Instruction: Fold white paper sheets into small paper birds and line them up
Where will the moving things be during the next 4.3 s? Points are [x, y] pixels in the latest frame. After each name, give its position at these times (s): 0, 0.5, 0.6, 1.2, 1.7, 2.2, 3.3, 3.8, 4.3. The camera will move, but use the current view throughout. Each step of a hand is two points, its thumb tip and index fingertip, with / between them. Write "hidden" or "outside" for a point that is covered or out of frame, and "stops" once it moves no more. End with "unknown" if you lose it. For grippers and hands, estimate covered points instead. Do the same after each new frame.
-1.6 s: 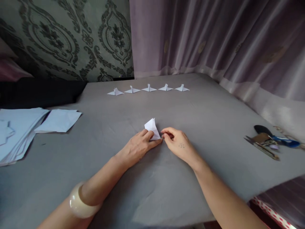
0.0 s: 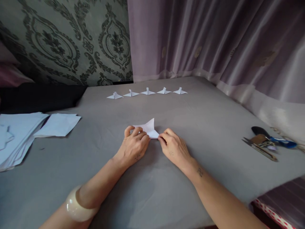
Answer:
left hand: [149, 138]/[147, 141] [151, 136]/[150, 139] [152, 136]/[150, 139] [150, 136]/[151, 127] [144, 136]/[144, 136] [149, 141]/[152, 138] [149, 144]/[157, 138] [148, 145]/[161, 138] [142, 134]/[144, 131]
right hand: [160, 138]/[159, 139] [166, 137]/[162, 136] [167, 137]/[163, 136] [163, 142]/[155, 144] [162, 143]/[151, 137] [165, 144]/[153, 141] [165, 135]/[164, 134] [167, 133]/[165, 134] [163, 131]/[159, 130]

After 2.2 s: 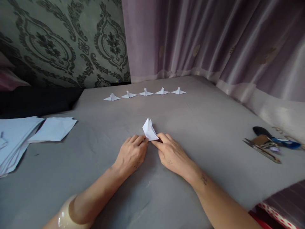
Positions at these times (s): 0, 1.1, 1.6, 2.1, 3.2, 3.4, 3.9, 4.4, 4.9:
partly folded white paper bird: [150, 131] [151, 131] [151, 131] [149, 132] [150, 133] [149, 134] [142, 135] [149, 135] [150, 137]
left hand: [146, 145]/[149, 141] [146, 148]/[155, 141] [146, 148]/[158, 141] [139, 137]/[141, 134] [141, 136]/[142, 137] [139, 134]/[140, 135] [135, 131]/[135, 132] [145, 138]/[144, 130] [147, 138]/[148, 134]
right hand: [163, 148]/[151, 145] [162, 137]/[162, 136] [165, 135]/[162, 137] [161, 134]/[157, 133] [163, 136]/[162, 124] [160, 136]/[161, 124] [146, 137]/[147, 130] [157, 133]/[156, 131] [155, 137]/[152, 134]

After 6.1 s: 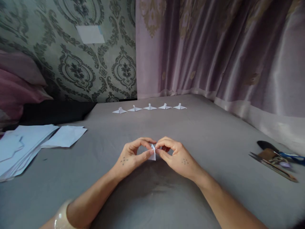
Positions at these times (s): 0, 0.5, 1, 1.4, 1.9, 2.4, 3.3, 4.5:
partly folded white paper bird: [153, 152] [153, 154] [154, 156] [154, 151] [155, 141] [155, 140] [155, 141] [156, 144]
left hand: [154, 151]/[151, 153] [154, 151]/[152, 151] [154, 149]/[154, 148] [152, 144]/[151, 145] [152, 145]/[150, 145] [155, 148]/[150, 146] [153, 148]/[153, 147] [153, 148]/[154, 148]
right hand: [157, 150]/[155, 153] [157, 151]/[155, 153] [159, 148]/[156, 153] [158, 148]/[158, 150] [157, 146]/[162, 130] [157, 145]/[160, 146] [159, 146]/[157, 148] [159, 147]/[159, 149]

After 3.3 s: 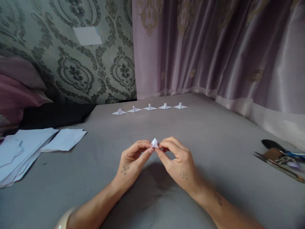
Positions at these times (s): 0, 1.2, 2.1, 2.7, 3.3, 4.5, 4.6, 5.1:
partly folded white paper bird: [154, 144] [155, 147] [155, 148] [155, 148] [154, 149] [157, 158] [156, 160] [162, 157]
left hand: [152, 151]/[153, 149] [153, 151]/[154, 151] [153, 151]/[153, 152] [153, 151]/[154, 153] [152, 153]/[153, 153] [158, 152]/[157, 156] [160, 153]/[157, 158] [161, 157]/[158, 163]
right hand: [158, 149]/[157, 151] [158, 150]/[158, 153] [158, 151]/[158, 152] [159, 151]/[156, 152] [158, 151]/[155, 153] [155, 150]/[155, 149] [155, 150]/[155, 152] [162, 143]/[164, 149]

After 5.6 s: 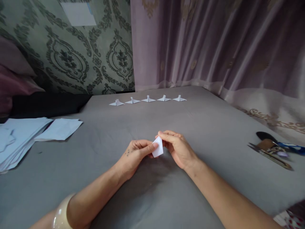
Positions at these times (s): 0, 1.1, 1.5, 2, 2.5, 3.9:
partly folded white paper bird: [158, 147] [152, 134] [151, 138] [153, 140] [158, 148] [144, 136]
left hand: [158, 144]/[159, 154] [155, 138]/[157, 136] [152, 138]/[154, 136] [154, 137]/[152, 137] [161, 151]/[157, 153] [143, 131]/[145, 132]
right hand: [159, 131]/[158, 139] [157, 140]/[151, 137] [156, 136]/[156, 134] [155, 138]/[155, 143] [155, 136]/[156, 144] [153, 136]/[145, 132]

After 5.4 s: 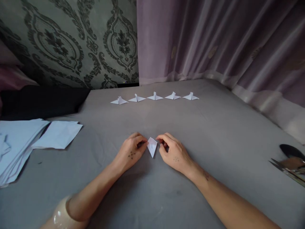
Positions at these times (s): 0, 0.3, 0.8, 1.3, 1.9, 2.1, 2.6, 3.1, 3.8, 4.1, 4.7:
partly folded white paper bird: [152, 146] [152, 147] [151, 148] [152, 146] [152, 145] [152, 145] [151, 146] [151, 145] [148, 142] [155, 146] [157, 150]
left hand: [147, 143]/[149, 145] [142, 147]/[148, 144] [145, 145]/[148, 146] [146, 142]/[147, 145] [147, 143]/[150, 143] [146, 148]/[152, 147] [140, 152]/[148, 148] [147, 149]/[149, 149] [148, 143]/[146, 156] [150, 143]/[151, 159] [149, 153]/[155, 148]
right hand: [163, 145]/[157, 142] [158, 143]/[155, 145] [158, 144]/[155, 145] [156, 142]/[157, 144] [158, 142]/[158, 142] [162, 144]/[153, 140] [166, 149]/[154, 143] [167, 147]/[156, 142] [160, 145]/[158, 139] [159, 143]/[157, 149] [165, 150]/[158, 147]

